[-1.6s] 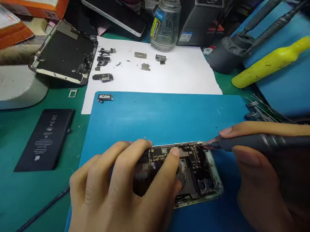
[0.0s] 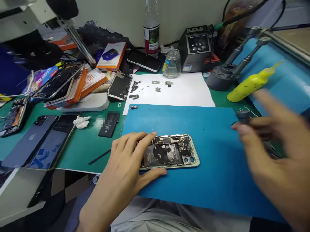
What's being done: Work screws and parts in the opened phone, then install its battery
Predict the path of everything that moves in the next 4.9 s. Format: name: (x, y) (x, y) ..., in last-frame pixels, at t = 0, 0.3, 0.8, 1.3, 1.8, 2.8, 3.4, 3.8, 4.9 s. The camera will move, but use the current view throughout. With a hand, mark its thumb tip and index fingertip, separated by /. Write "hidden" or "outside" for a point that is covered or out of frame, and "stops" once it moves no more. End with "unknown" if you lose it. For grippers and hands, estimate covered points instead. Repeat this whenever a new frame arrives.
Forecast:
left hand: (159, 163)/(156, 134) (170, 170)/(165, 142) (172, 165)/(165, 143) (167, 158)/(163, 145) (169, 160)/(164, 144) (167, 158)/(172, 140) (168, 157)/(171, 141) (169, 161)/(171, 140) (171, 162)/(172, 140)

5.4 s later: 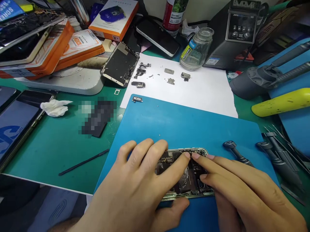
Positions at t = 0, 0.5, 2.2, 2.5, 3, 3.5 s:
opened phone chassis: (183, 173) (182, 174) (181, 177) (175, 178) stops
left hand: (179, 181)/(186, 155) (180, 181)/(186, 156) (157, 182)/(157, 158) (145, 179)/(155, 159) (150, 179)/(155, 162) (149, 176)/(155, 160)
right hand: (219, 182)/(203, 174) (214, 173)/(194, 166) (209, 173)/(200, 166) (202, 177)/(191, 171) (204, 179)/(194, 169) (203, 176)/(193, 167)

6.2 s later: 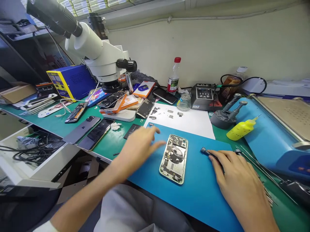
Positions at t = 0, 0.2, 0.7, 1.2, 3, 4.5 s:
small black vibration motor module: (151, 124) (151, 124) (152, 124) (152, 125) (151, 126) (151, 148)
left hand: (163, 142)/(159, 134) (152, 126)/(150, 120) (153, 125)/(153, 119) (155, 128)/(155, 122) (152, 128)/(152, 126) (149, 142)/(152, 146)
right hand: (212, 159)/(210, 151) (211, 158)/(209, 150) (213, 160)/(209, 151) (212, 160)/(209, 151) (209, 159)/(209, 150) (170, 175)/(165, 161)

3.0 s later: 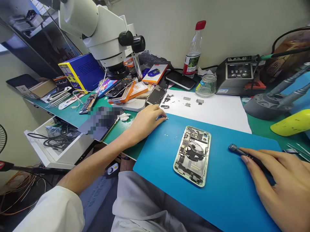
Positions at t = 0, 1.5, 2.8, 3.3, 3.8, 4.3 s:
small black vibration motor module: (164, 117) (162, 142) (180, 158) (184, 153) (207, 169) (196, 169)
left hand: (165, 119)/(165, 117) (162, 136)/(165, 140) (180, 152)/(183, 151) (175, 144)/(174, 147) (170, 138)/(174, 140) (183, 174)/(193, 170)
right hand: (244, 161)/(244, 148) (189, 177)/(182, 160) (190, 168)/(186, 162) (190, 162)/(188, 155) (220, 179)/(213, 171) (202, 175)/(197, 170)

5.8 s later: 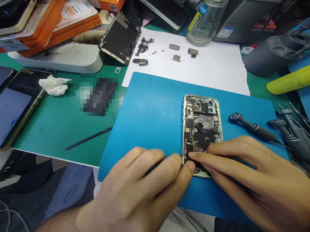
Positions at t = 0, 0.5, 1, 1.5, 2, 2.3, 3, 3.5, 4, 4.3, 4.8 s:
small black vibration motor module: (195, 164) (195, 164) (196, 165) (195, 166) (199, 172) (212, 174) (225, 177) (221, 179) (221, 179) hidden hidden
gray precision screwdriver with silver tip: (293, 132) (293, 132) (293, 132) (293, 132) (293, 132) (293, 132) (298, 146) (289, 132) (286, 149) (274, 156) (267, 153)
left hand: (180, 179)/(191, 165) (176, 182)/(192, 163) (177, 180)/(191, 163) (175, 179)/(190, 164) (178, 190)/(194, 168) (173, 193)/(198, 168) (188, 178)/(209, 165) (179, 176)/(177, 183) (196, 185)/(216, 151) unknown
right hand: (195, 170)/(185, 148) (209, 157)/(195, 146) (189, 144)/(196, 153) (188, 144)/(199, 154) unknown

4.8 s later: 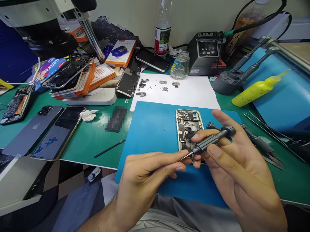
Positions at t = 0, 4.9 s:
opened phone chassis: (190, 133) (194, 138)
gray precision screwdriver with silver tip: (208, 142) (241, 136)
left hand: (182, 163)/(192, 151) (185, 153)/(188, 152)
right hand: (210, 138)/(213, 112) (232, 135)/(254, 112)

